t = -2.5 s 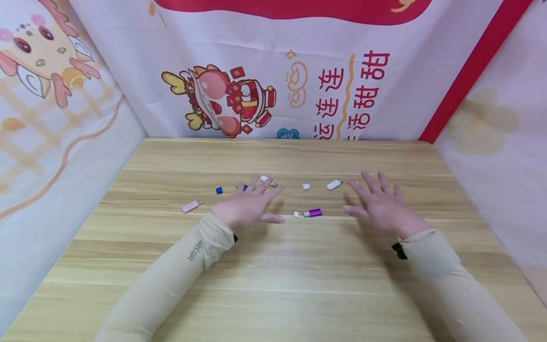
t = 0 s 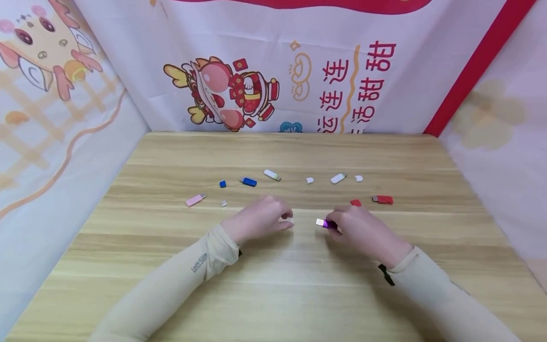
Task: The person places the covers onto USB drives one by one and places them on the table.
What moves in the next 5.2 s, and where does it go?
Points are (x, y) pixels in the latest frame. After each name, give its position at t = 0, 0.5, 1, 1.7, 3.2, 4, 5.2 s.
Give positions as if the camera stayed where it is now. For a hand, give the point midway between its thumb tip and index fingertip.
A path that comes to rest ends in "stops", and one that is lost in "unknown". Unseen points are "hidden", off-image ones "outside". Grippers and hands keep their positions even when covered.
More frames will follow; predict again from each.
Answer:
purple USB drive: (327, 224) (316, 229) (310, 229) (309, 229) (305, 203) (302, 210) (297, 223)
clear USB cap: (290, 219) (290, 226) (293, 226) (296, 226) (297, 203) (295, 209) (291, 223)
left hand: (289, 222) (289, 229) (293, 229) (296, 230) (298, 204) (296, 210) (289, 222)
right hand: (323, 228) (311, 232) (306, 233) (303, 232) (300, 205) (297, 210) (292, 225)

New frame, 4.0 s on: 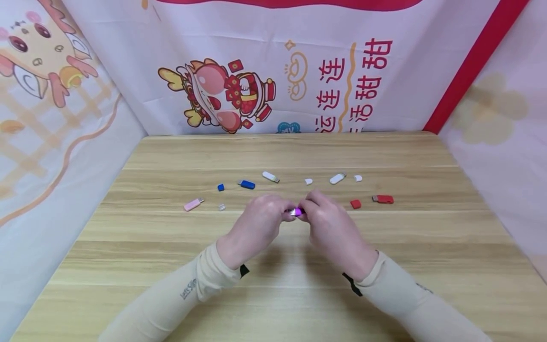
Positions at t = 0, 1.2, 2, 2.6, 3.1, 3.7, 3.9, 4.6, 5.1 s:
purple USB drive: (300, 212) (297, 225) (296, 226) (296, 230) (297, 235) stops
clear USB cap: (292, 212) (290, 226) (289, 226) (289, 230) (291, 236) stops
left hand: (294, 212) (288, 225) (284, 228) (285, 231) (286, 237) (289, 238) (289, 237) (288, 234) (316, 215)
right hand: (295, 212) (291, 227) (289, 227) (292, 231) (296, 236) (296, 237) (296, 237) (302, 234) (348, 200)

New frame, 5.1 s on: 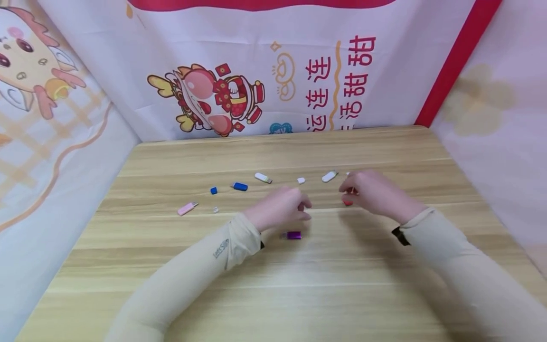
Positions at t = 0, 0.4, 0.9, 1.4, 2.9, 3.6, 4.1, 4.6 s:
red USB drive: (375, 194) (376, 194) (376, 194) (376, 195) (303, 213) (288, 219) stops
red USB cap: (348, 201) (348, 201) (350, 200) (351, 201) (271, 216) (270, 221) (272, 222) (276, 223)
left hand: (306, 214) (335, 203) (346, 204) (347, 205) (272, 218) (269, 222) (273, 224) (274, 227)
right hand: (337, 197) (366, 194) (374, 195) (373, 198) (301, 218) (288, 223) stops

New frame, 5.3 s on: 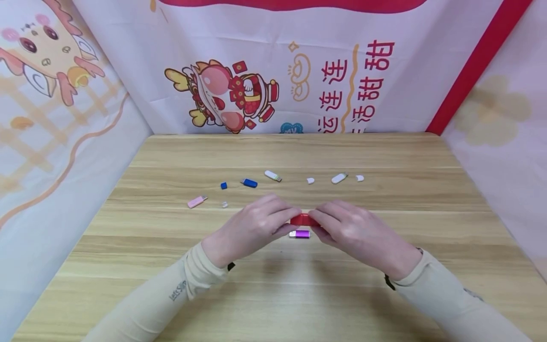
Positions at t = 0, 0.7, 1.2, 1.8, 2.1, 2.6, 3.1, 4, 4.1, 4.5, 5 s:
red USB drive: (306, 219) (305, 216) (304, 218) (304, 218) (305, 217) (305, 216) (304, 214) (305, 212) stops
left hand: (296, 223) (297, 220) (294, 222) (295, 222) (296, 221) (298, 221) (296, 219) (297, 215) stops
right hand: (307, 223) (304, 217) (305, 219) (305, 220) (304, 220) (306, 220) (302, 217) (306, 214) stops

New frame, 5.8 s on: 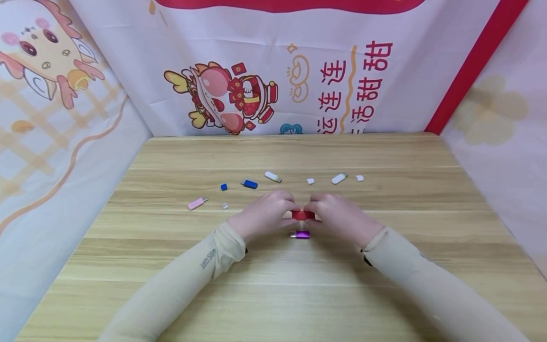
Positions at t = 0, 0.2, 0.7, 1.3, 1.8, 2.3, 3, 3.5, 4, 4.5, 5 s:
white USB drive: (339, 178) (339, 178) (339, 178) (339, 178) (339, 178) (339, 178) (346, 175) (347, 178) (334, 181) (308, 198) (292, 213)
white USB cap: (360, 178) (360, 178) (360, 178) (360, 178) (360, 178) (360, 178) (365, 176) (363, 178) (367, 182) (347, 200) (325, 215)
left hand: (297, 220) (296, 221) (292, 223) (292, 223) (296, 211) (325, 184) (338, 179) (338, 182) (326, 187) (302, 205) (288, 217)
right hand: (299, 221) (298, 223) (296, 224) (298, 224) (310, 207) (353, 179) (356, 180) (354, 181) (356, 186) (338, 205) (317, 218)

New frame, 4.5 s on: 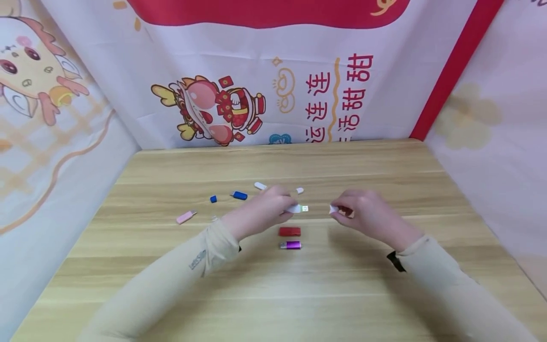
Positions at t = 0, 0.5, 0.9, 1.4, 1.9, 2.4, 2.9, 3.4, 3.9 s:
white USB drive: (296, 208) (281, 224) (278, 231) (280, 239) stops
white USB cap: (333, 209) (313, 225) (303, 233) (298, 237) (295, 239) stops
left hand: (291, 214) (277, 227) (273, 234) (273, 242) stops
right hand: (326, 213) (306, 227) (295, 236) (293, 241) (290, 242) stops

